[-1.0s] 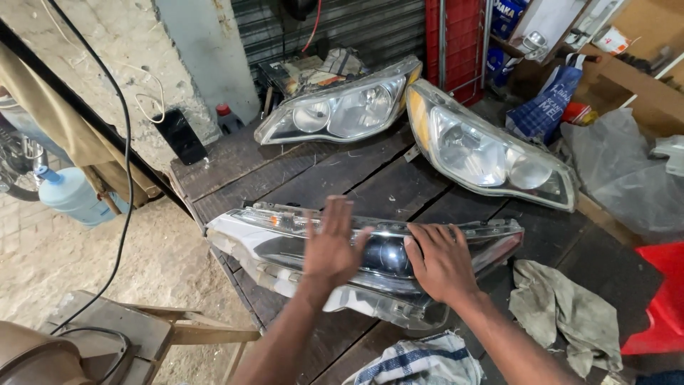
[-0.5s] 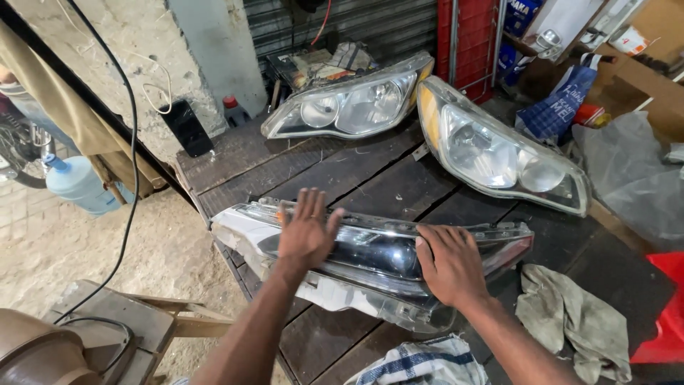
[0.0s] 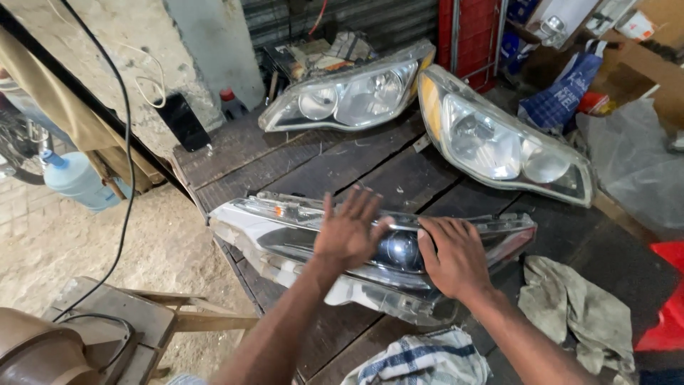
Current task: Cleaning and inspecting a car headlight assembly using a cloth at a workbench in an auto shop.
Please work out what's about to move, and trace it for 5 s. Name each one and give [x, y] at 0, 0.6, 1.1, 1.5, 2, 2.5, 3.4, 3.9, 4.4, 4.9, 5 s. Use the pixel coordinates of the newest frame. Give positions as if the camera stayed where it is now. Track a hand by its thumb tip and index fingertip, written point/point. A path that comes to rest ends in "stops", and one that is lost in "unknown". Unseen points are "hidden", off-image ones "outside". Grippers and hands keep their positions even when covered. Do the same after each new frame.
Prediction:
slim black and chrome projector headlight: [370, 253] [369, 256] [367, 255] [364, 258] [371, 266] [379, 263] [381, 266] [377, 264] [380, 265] [387, 261] [389, 264]
left hand: [393, 219]/[380, 197] [257, 193]/[247, 194] [293, 204]/[273, 192] [367, 232]/[347, 205] [356, 237]/[332, 214] [395, 238]/[367, 209] [405, 242]/[383, 215] [270, 250]/[253, 276] [314, 263]/[279, 280] [321, 263]/[272, 283] [321, 260]/[278, 279]
right hand: [423, 233]/[421, 221] [418, 235]/[417, 222] [418, 231]/[415, 219] [422, 235]/[420, 222] [422, 245]/[417, 231] [422, 244]/[417, 225] [426, 243]/[423, 229] [424, 240]/[420, 227] [423, 246]/[423, 223] [429, 251]/[432, 222] [428, 250]/[432, 221]

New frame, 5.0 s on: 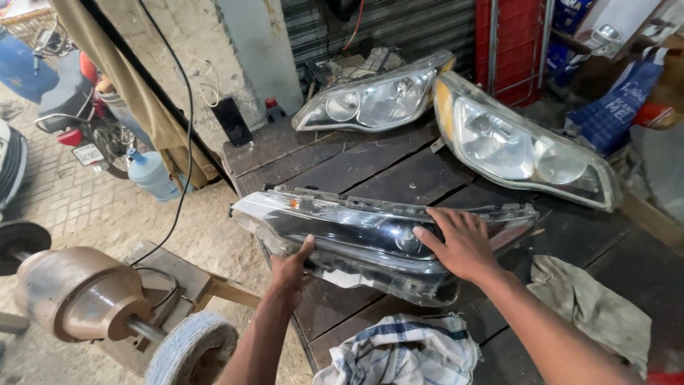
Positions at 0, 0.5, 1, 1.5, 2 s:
left hand: [318, 226]/[287, 246] [322, 218]/[295, 241] [319, 219]/[297, 241] [316, 219]/[292, 242] [311, 230]/[303, 241]
right hand: [418, 231]/[429, 209] [412, 273]/[427, 214] stops

